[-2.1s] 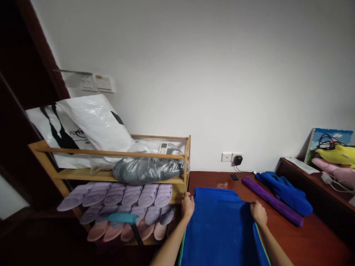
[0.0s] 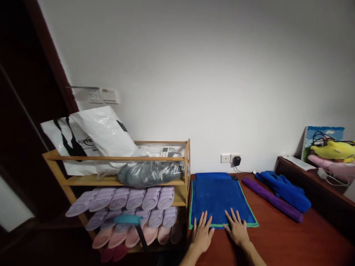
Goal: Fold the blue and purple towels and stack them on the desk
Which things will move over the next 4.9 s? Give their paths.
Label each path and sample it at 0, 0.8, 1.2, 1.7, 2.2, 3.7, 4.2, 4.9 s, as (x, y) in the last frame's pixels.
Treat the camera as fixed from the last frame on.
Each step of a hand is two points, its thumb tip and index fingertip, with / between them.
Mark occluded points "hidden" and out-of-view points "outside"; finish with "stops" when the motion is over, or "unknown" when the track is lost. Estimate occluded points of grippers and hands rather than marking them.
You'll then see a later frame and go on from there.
purple towel: (271, 199) (271, 199) (275, 226) (280, 243) (251, 263) outside outside outside
left hand: (213, 229)/(213, 216) (210, 230)/(211, 216) (210, 229)/(211, 215) (220, 264)/(223, 246) outside/(241, 255) (215, 262)/(217, 257) (209, 264)/(213, 264) outside/(232, 261)
right hand: (224, 224)/(225, 211) (281, 218)/(283, 214) (283, 257)/(284, 254) (290, 262)/(289, 257) (254, 254)/(255, 249) outside/(238, 253) outside/(259, 265) outside

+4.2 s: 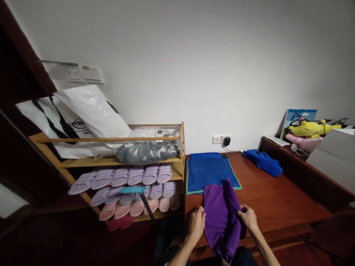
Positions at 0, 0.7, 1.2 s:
purple towel: (222, 218) (228, 219) (236, 220)
left hand: (201, 214)/(204, 214) (222, 226)/(218, 209) (213, 229)/(218, 223)
right hand: (240, 212)/(238, 210) (238, 222)/(236, 212) (264, 217)/(263, 209)

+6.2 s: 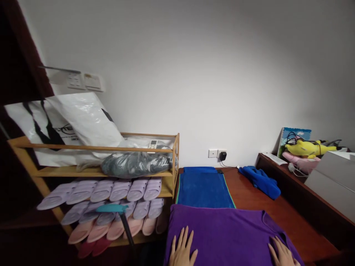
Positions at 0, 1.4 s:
purple towel: (229, 238) (222, 228)
left hand: (195, 252)/(193, 232) (170, 199)/(171, 202)
right hand: (272, 249)/(269, 239) (274, 206)/(276, 211)

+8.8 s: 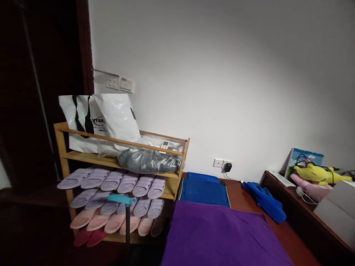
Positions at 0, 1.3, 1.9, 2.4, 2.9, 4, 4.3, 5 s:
purple towel: (222, 236) (225, 226) (225, 225) (247, 251) (236, 247) (225, 227) (223, 231) outside

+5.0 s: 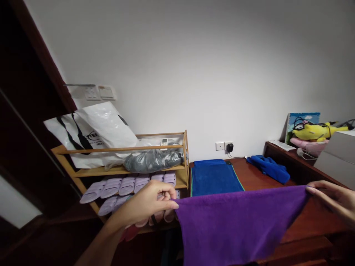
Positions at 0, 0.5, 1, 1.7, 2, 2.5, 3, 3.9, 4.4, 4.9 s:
blue towel with green trim: (215, 181) (215, 181) (215, 181) (215, 181) (215, 181) (215, 181) (215, 181) (215, 181) (214, 175) (219, 187)
purple towel: (236, 226) (225, 223) (220, 200) (217, 197) (219, 199) (222, 209) (220, 209) (218, 200) (217, 196) (223, 217)
plain blue folded towel: (210, 163) (210, 163) (210, 163) (210, 163) (210, 163) (210, 163) (210, 163) (210, 163) (210, 162) (215, 171)
left hand: (178, 204)/(174, 205) (191, 196)/(187, 196) (194, 178)/(190, 182) (202, 187)/(200, 180) (213, 207)/(213, 194) (203, 227)/(204, 213) (198, 237)/(202, 220) unknown
right hand: (309, 192)/(304, 188) (256, 185)/(257, 188) (245, 175)/(245, 178) (230, 186)/(233, 180) (220, 205)/(220, 193) (244, 221)/(245, 209) (246, 223)/(244, 213) unknown

